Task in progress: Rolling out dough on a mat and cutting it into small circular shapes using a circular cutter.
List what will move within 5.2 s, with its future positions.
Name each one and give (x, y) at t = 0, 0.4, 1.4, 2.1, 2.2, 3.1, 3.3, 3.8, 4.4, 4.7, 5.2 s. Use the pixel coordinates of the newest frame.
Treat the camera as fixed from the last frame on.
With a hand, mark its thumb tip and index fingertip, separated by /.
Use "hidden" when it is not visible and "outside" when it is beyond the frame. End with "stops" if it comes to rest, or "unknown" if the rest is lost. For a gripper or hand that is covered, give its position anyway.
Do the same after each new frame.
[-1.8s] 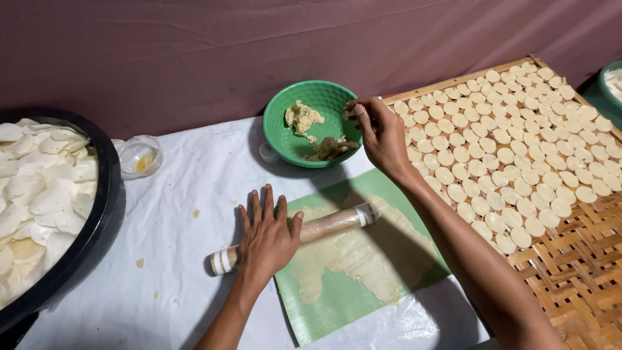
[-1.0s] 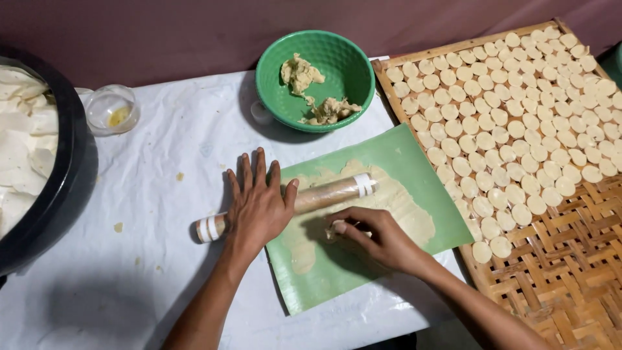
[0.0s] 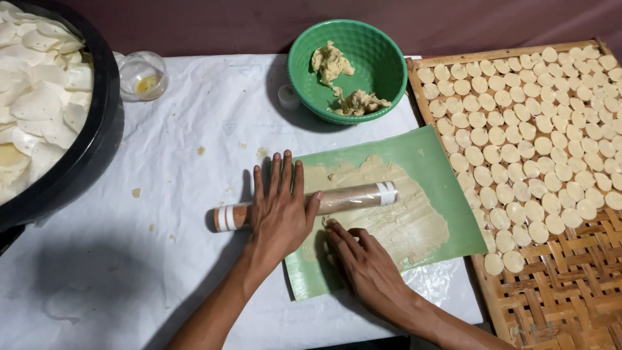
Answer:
wooden rolling pin with white bands: (305, 206) (307, 224) (309, 246) (313, 246) (314, 236) (312, 238) (309, 228) (312, 241) (310, 222) (308, 221) (306, 217)
left hand: (319, 195)/(296, 163) (321, 230)/(315, 197) (312, 238)/(295, 204) (317, 242)/(293, 205) (315, 221)/(293, 187) (315, 228)/(288, 195) (314, 208)/(283, 178) (315, 233)/(287, 201) (311, 199)/(283, 174) (309, 196)/(282, 172) (311, 188)/(285, 165)
right hand: (331, 258)/(330, 230) (342, 180)/(351, 165) (354, 246)/(364, 203) (349, 242)/(371, 195) (345, 223)/(366, 179) (349, 226)/(364, 185) (345, 203)/(363, 166) (348, 228)/(365, 187) (344, 177)/(345, 151) (338, 172)/(336, 164) (358, 243)/(359, 240)

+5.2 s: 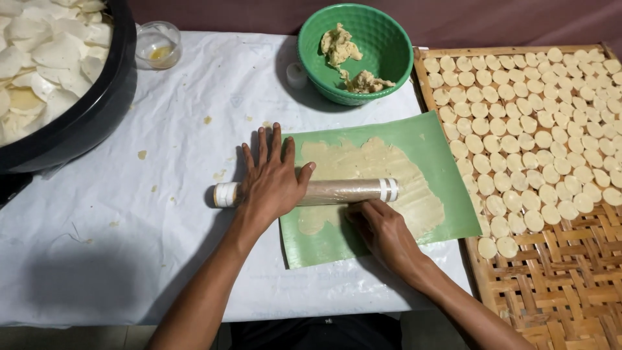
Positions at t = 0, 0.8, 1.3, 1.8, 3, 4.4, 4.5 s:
wooden rolling pin with white bands: (306, 192) (306, 233) (302, 184) (299, 169) (329, 203) (325, 213) (326, 200)
green mat: (374, 190) (374, 190) (374, 190) (361, 199) (351, 192) stops
flat sheet of dough: (367, 185) (367, 185) (367, 185) (356, 198) (346, 186) stops
left hand: (313, 163)/(289, 141) (313, 250)/(303, 212) (308, 154)/(282, 128) (301, 185)/(294, 158) (322, 217)/(313, 178) (320, 206)/(301, 166) (324, 177)/(301, 142)
right hand: (355, 220)/(357, 217) (353, 221)/(365, 182) (415, 153)/(434, 137) (443, 174)/(451, 174) (356, 216)/(380, 176) (358, 209)/(382, 172) (354, 179)/(381, 149)

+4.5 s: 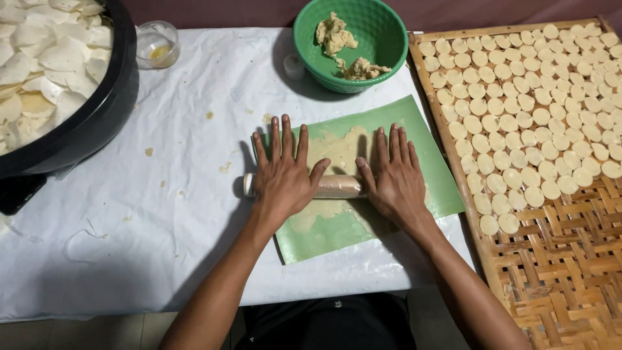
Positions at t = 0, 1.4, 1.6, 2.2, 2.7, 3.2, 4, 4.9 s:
wooden rolling pin with white bands: (330, 187) (289, 165) (285, 150) (315, 185) (321, 210) (327, 218) (298, 174) (323, 213)
green mat: (358, 179) (330, 197) (306, 195) (287, 191) (287, 191) (287, 191) (280, 186) (273, 182)
flat sheet of dough: (350, 173) (326, 197) (302, 191) (284, 181) (284, 181) (284, 181) (278, 183) (274, 179)
left hand: (328, 164)/(303, 132) (270, 191)/(260, 159) (266, 178)/(256, 147) (303, 172)/(289, 155) (321, 222)/(294, 183) (298, 245)/(298, 210) (270, 196)/(264, 171) (319, 244)/(287, 210)
right hand: (357, 165)/(382, 135) (409, 230)/(407, 215) (354, 264)/(342, 270) (326, 127)/(335, 129) (332, 192)/(345, 151) (371, 255)/(387, 247) (385, 197)/(391, 212) (349, 218)/(345, 181)

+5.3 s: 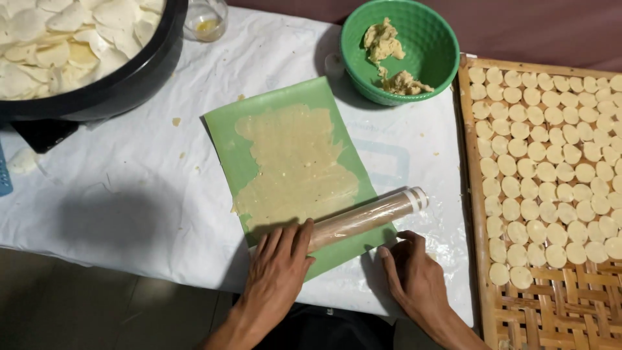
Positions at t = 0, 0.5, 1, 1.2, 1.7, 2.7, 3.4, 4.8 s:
wooden rolling pin with white bands: (340, 227) (275, 146) (254, 125) (260, 117) (250, 129) stops
green mat: (296, 179) (343, 189) (382, 189) (401, 174) stops
flat sheet of dough: (295, 175) (339, 189) (378, 186) (396, 170) stops
small translucent circular cutter: (334, 64) (334, 64) (334, 64) (334, 64) (338, 99) (345, 178) (343, 185) (359, 160)
left hand: (314, 257)/(309, 220) (244, 205)/(224, 172) (241, 171)/(221, 153) (248, 167)/(229, 138) (293, 221)/(291, 217) (307, 209)/(303, 192) (307, 211)/(301, 193) (307, 210)/(303, 187)
right hand: (383, 251)/(403, 236) (445, 185)/(454, 173) (448, 129)/(457, 119) (346, 108)/(349, 98) (333, 89)/(336, 76) (343, 188)/(348, 162) (339, 199)/(347, 164) (350, 167)/(367, 150)

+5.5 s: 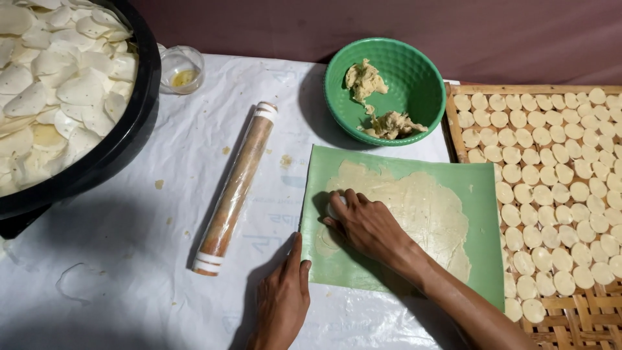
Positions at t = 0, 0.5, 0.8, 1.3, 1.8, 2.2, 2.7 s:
small translucent circular cutter: (335, 207) (336, 210) (352, 184) (343, 183) (345, 181) (385, 173) (371, 179)
left hand: (306, 268)/(294, 238) (306, 268)/(295, 238) (306, 267)/(295, 236) (304, 267)/(297, 259) (307, 268)/(298, 262) (307, 268)/(298, 274) (305, 262)/(298, 267)
right hand: (328, 217)/(339, 199) (325, 218)/(340, 204) (346, 193)/(357, 179) (331, 187)/(348, 180) (336, 188)/(346, 176) (379, 176)/(392, 160) (361, 190)/(376, 170)

